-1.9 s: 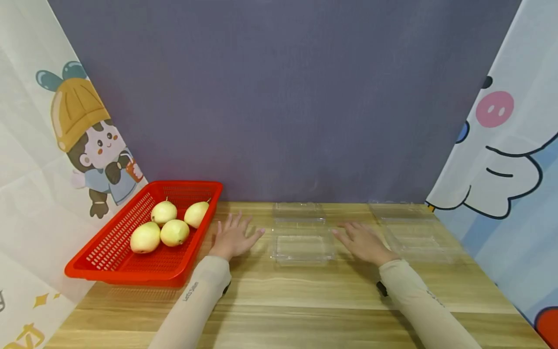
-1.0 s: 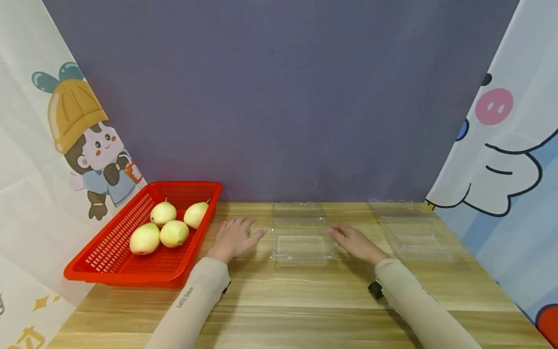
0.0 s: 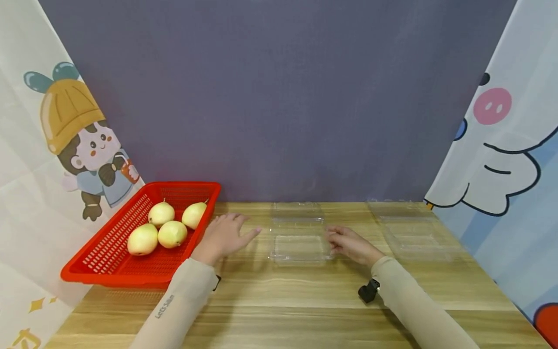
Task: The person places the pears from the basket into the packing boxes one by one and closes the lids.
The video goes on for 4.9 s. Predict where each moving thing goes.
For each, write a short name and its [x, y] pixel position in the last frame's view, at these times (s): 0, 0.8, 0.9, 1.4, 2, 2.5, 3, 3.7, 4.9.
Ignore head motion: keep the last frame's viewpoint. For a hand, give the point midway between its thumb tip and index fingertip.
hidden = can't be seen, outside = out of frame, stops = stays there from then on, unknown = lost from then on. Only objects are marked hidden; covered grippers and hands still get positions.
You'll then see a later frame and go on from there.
left hand: [256, 225] [231, 217] [227, 216] [206, 211] [187, 215] [177, 223] [178, 224] [179, 229] [181, 237]

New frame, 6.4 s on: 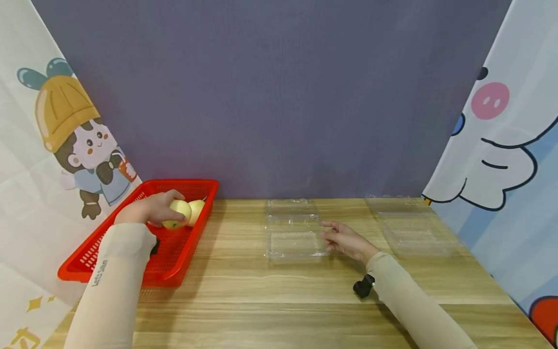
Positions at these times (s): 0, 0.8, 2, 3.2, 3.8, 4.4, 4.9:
round yellow pear: [177, 214] [198, 207] [242, 214] [281, 224] [297, 230] [308, 232] [310, 233]
left hand: [186, 211] [206, 205] [249, 215] [288, 224] [305, 229] [316, 233] [318, 232]

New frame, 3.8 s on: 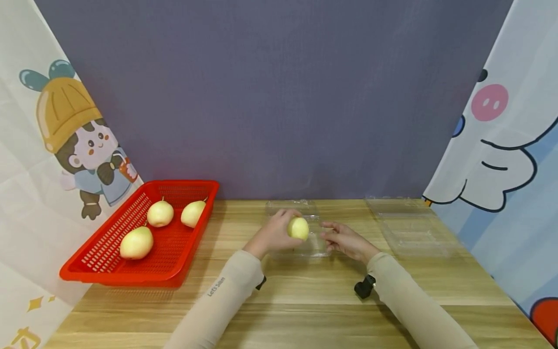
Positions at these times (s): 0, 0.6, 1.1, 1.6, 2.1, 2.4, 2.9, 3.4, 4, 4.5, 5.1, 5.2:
round yellow pear: [297, 231] [309, 233] stops
left hand: [305, 230] [317, 234] [319, 233] [319, 233] [318, 234] [318, 232] [315, 227] [308, 221] [290, 210] [264, 196] [225, 189] [219, 190]

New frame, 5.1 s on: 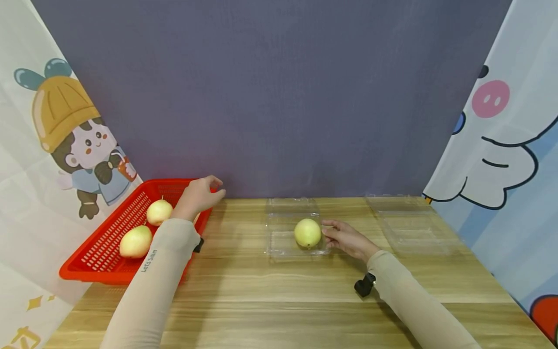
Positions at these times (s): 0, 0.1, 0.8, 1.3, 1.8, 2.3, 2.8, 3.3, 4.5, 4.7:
left hand: [224, 188] [218, 188] [200, 194] [194, 203] [199, 205] [200, 210] [197, 216] [195, 219] [194, 213] [194, 210]

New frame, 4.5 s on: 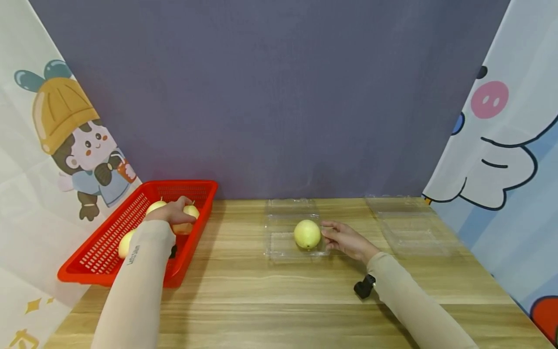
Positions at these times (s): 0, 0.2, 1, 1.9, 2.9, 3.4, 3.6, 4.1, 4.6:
oval yellow pear: [186, 219] [185, 217] [188, 205] [210, 206] [247, 217] [268, 222] [276, 224] [282, 230] [284, 234]
left hand: [192, 214] [193, 211] [195, 198] [218, 200] [256, 214] [277, 218] [285, 221] [292, 224] [294, 232]

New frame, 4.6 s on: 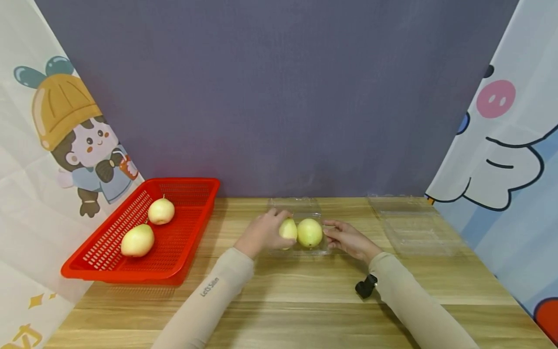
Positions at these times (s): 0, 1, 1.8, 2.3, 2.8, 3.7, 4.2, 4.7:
left hand: [296, 231] [296, 236] [293, 226] [282, 217] [273, 211] [271, 216] [272, 215] [273, 211]

